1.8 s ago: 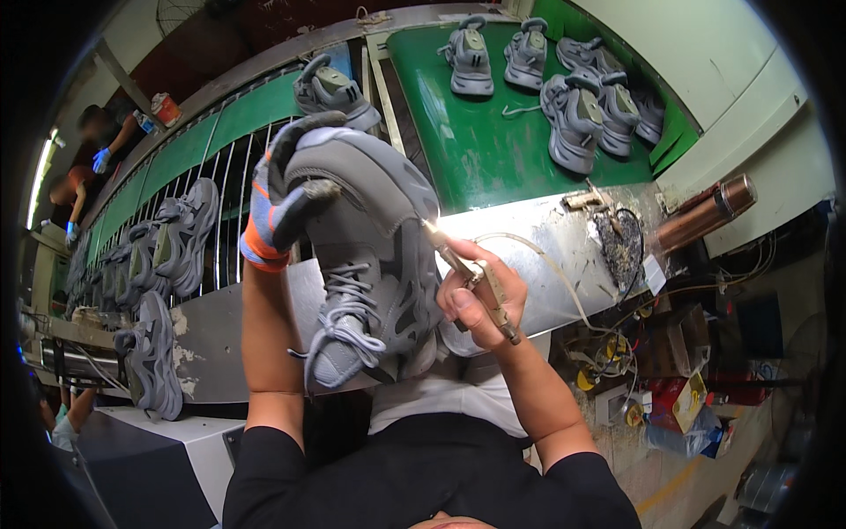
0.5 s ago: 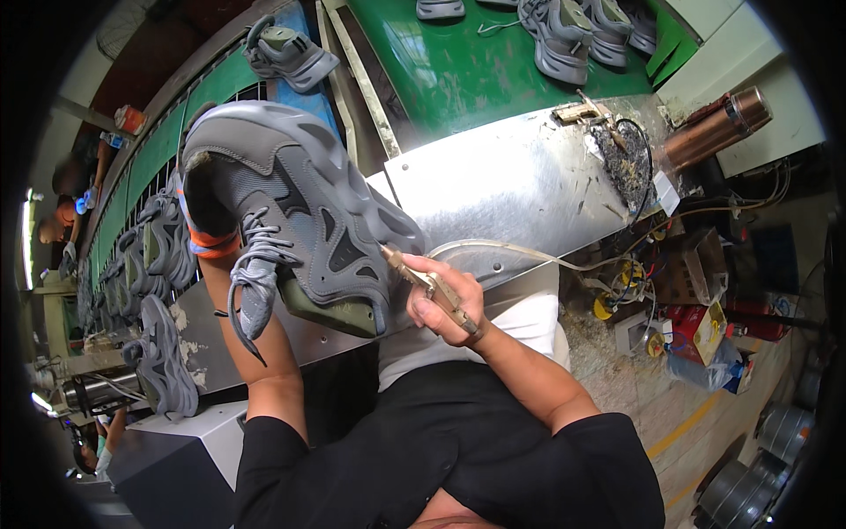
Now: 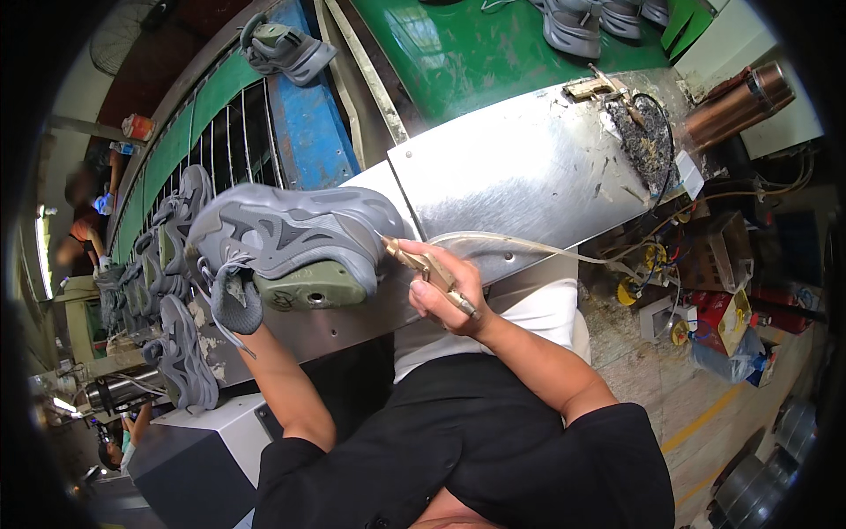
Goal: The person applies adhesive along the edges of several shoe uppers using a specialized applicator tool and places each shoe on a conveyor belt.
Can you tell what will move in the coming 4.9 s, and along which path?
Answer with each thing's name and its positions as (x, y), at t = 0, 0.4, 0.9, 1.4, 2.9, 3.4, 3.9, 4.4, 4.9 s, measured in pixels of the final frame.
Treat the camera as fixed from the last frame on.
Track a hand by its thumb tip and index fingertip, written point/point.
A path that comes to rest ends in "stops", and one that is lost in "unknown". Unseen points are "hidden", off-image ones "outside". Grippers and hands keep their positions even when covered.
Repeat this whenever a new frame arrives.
brass adhesive applicator gun: (430, 271) (399, 210) (431, 245) (417, 222) (401, 261) (445, 297) (509, 279) (479, 294) (613, 178)
gray sneaker on green last: (293, 247) (295, 256) (305, 258) (304, 261) (330, 274) (336, 268) (352, 268) (351, 261) (341, 265)
left hand: (219, 282)/(208, 254) (224, 294)/(212, 269) (241, 289)/(232, 272) (219, 301)/(213, 274) (320, 359)/(356, 346) (349, 336)/(399, 325) (401, 287)/(475, 297) (405, 245)/(467, 241) (267, 337)/(236, 284)
right hand: (419, 286)/(401, 245) (382, 221)/(363, 165) (426, 254)/(389, 210) (409, 245)/(381, 219) (386, 271)/(371, 237) (432, 310)/(410, 280) (491, 296)/(470, 263) (468, 295)/(459, 250) (599, 180)/(598, 148)

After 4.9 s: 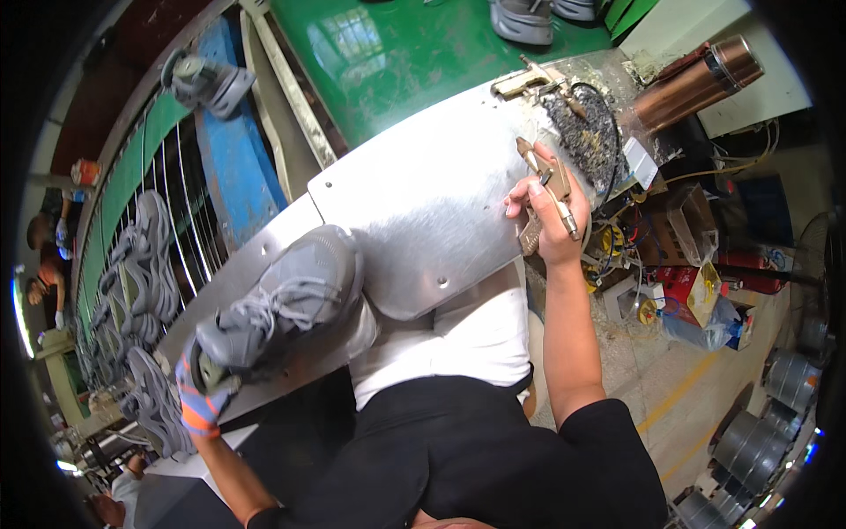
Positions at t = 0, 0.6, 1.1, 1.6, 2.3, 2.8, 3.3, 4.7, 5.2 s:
brass adhesive applicator gun: (549, 183) (540, 185) (547, 183) (561, 189) (551, 179) (558, 221) (266, 326) (426, 321) (381, 304)
gray sneaker on green last: (284, 302) (451, 5) stops
gray sneaker on green last: (145, 258) (145, 258) (145, 258) (174, 236) (274, 298) (264, 364) (258, 346) (278, 272) (273, 304)
left hand: (226, 384)/(189, 336) outside (125, 233)/(110, 214) (164, 278)/(154, 268) (380, 325)/(401, 288) (222, 350)/(121, 251) (205, 314)/(147, 178) (162, 243)/(171, 213) (200, 371)/(214, 343)
right hand: (532, 187)/(531, 150) (525, 186)/(526, 149) (538, 187)/(541, 153) (545, 185)/(551, 149) (541, 181)/(542, 142) (551, 225)/(542, 180) (270, 361)/(170, 269) (422, 340)/(396, 297) (370, 320)/(349, 279)

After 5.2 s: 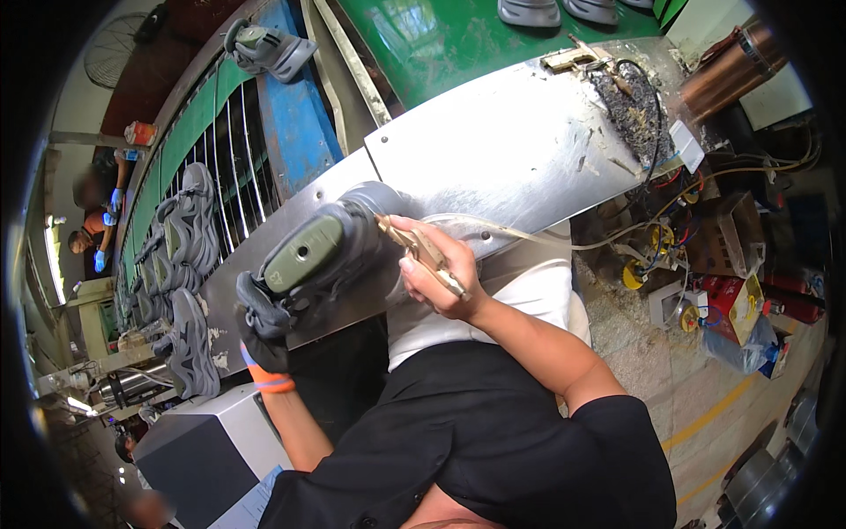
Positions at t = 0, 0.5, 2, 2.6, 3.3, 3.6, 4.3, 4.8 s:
brass adhesive applicator gun: (423, 253) (413, 258) (492, 308) (516, 297) (518, 257) (603, 156) (611, 172) (618, 172)
gray sneaker on green last: (317, 258) (339, 278) (349, 245) (356, 238) (359, 220) (359, 223) outside outside
left hand: (233, 311)/(252, 288) (307, 366)/(322, 342) (374, 303)/(439, 308) (413, 266)/(484, 277) (454, 268)/(477, 247) (294, 298)/(268, 226) outside (199, 115)/(187, 102)
right hand: (410, 267)/(394, 226) (399, 271)/(388, 230) (480, 325)/(461, 283) (495, 310)/(484, 266) (504, 267)/(499, 220) (593, 152)/(592, 118) (595, 172)/(604, 141) (605, 169)/(618, 145)

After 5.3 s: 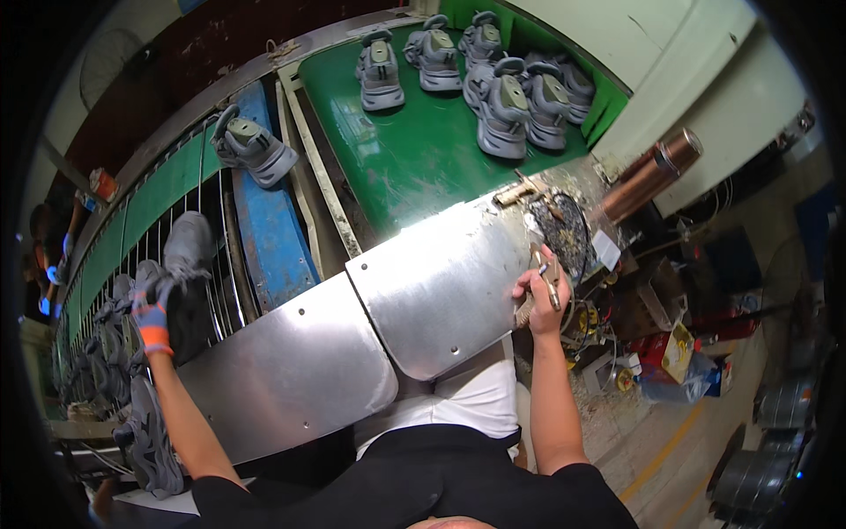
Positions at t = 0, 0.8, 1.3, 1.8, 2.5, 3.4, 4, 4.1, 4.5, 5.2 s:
brass adhesive applicator gun: (546, 274) (536, 272) (548, 283) (444, 374) (430, 356) (428, 386) (385, 376) (381, 374) (378, 374) (399, 393)
gray sneaker on green last: (185, 275) (316, 358) (340, 387) (348, 375) (329, 342) (302, 358) (281, 375) (286, 377) (304, 380) (305, 370)
left hand: (158, 295)/(145, 290) (388, 355)/(402, 296) (265, 393)/(192, 288) (324, 362)/(259, 226) (271, 297)/(246, 209) (213, 324)/(211, 283) (221, 433)/(237, 415) (243, 449)/(259, 435) (292, 457)/(323, 448) (320, 436)/(357, 426)
right hand: (533, 273)/(538, 247) (527, 274)/(532, 245) (537, 274)/(541, 253) (422, 404)/(387, 330) (415, 373)/(400, 328) (417, 404)/(401, 368) (375, 386)/(362, 352) (370, 385)/(358, 349) (363, 383)/(354, 347) (390, 403)/(372, 372)

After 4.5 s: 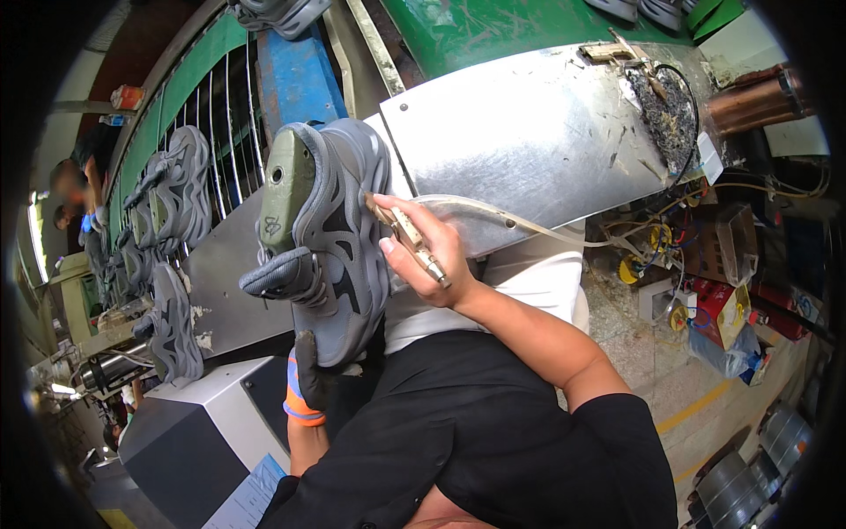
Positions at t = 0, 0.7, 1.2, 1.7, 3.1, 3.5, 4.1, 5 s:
brass adhesive applicator gun: (408, 237) (433, 266) (509, 278) (528, 258) (625, 141) (641, 152) (638, 145) (628, 141)
gray sneaker on green last: (328, 241) (330, 228) (344, 222) (352, 218) outside outside stops
gray sneaker on green last: (182, 185) (182, 185) (182, 185) (182, 185) (182, 185) (182, 185) (212, 170) (313, 226)
left hand: (297, 333)/(339, 323) (330, 310)/(381, 300) (388, 272)/(452, 278) (423, 229)/(504, 247) outside outside (185, 158)/(173, 159) (398, 192)/(409, 127)
right hand: (387, 247)/(382, 200) (418, 278)/(403, 234) (489, 291)/(471, 251) (499, 267)/(495, 224) (616, 139)/(617, 108) (630, 142)/(633, 113) (626, 131)/(636, 103) (613, 134)/(621, 102)

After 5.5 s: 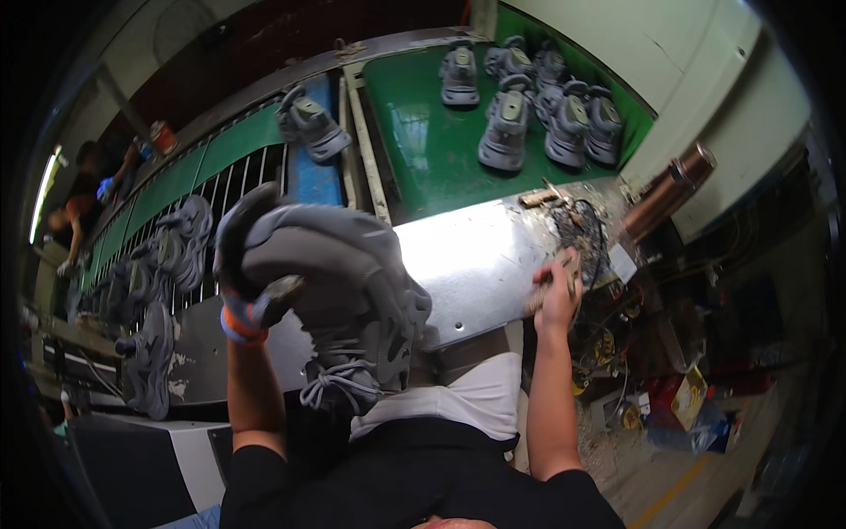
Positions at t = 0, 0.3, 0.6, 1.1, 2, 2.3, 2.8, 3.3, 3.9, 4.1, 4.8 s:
brass adhesive applicator gun: (566, 275) (494, 300) (432, 236) (447, 288) (433, 330) (427, 342) (423, 340) (390, 328) (387, 331) (402, 345) (470, 330)
gray sneaker on green last: (346, 298) (349, 278) (355, 270) (352, 249) (342, 256) (337, 267) (312, 293) (306, 333) (319, 316) (324, 308) (338, 309)
left hand: (298, 292)/(260, 199) (341, 259)/(323, 161) (352, 236)/(341, 143) (325, 199)/(322, 133) (294, 198)/(298, 156) (271, 208)/(277, 174) (237, 254)/(243, 236) (242, 376)/(259, 367) (297, 377)/(337, 385) (317, 370)/(362, 379) (397, 322)/(454, 342)
right hand: (553, 263)/(563, 249) (474, 322)/(468, 258) (407, 268)/(392, 193) (428, 298)/(427, 252) (416, 342)/(415, 302) (411, 353)/(411, 314) (409, 349)/(404, 313) (377, 335)/(377, 298) (373, 337)/(369, 308) (388, 353)/(380, 325) (451, 337)/(441, 315)

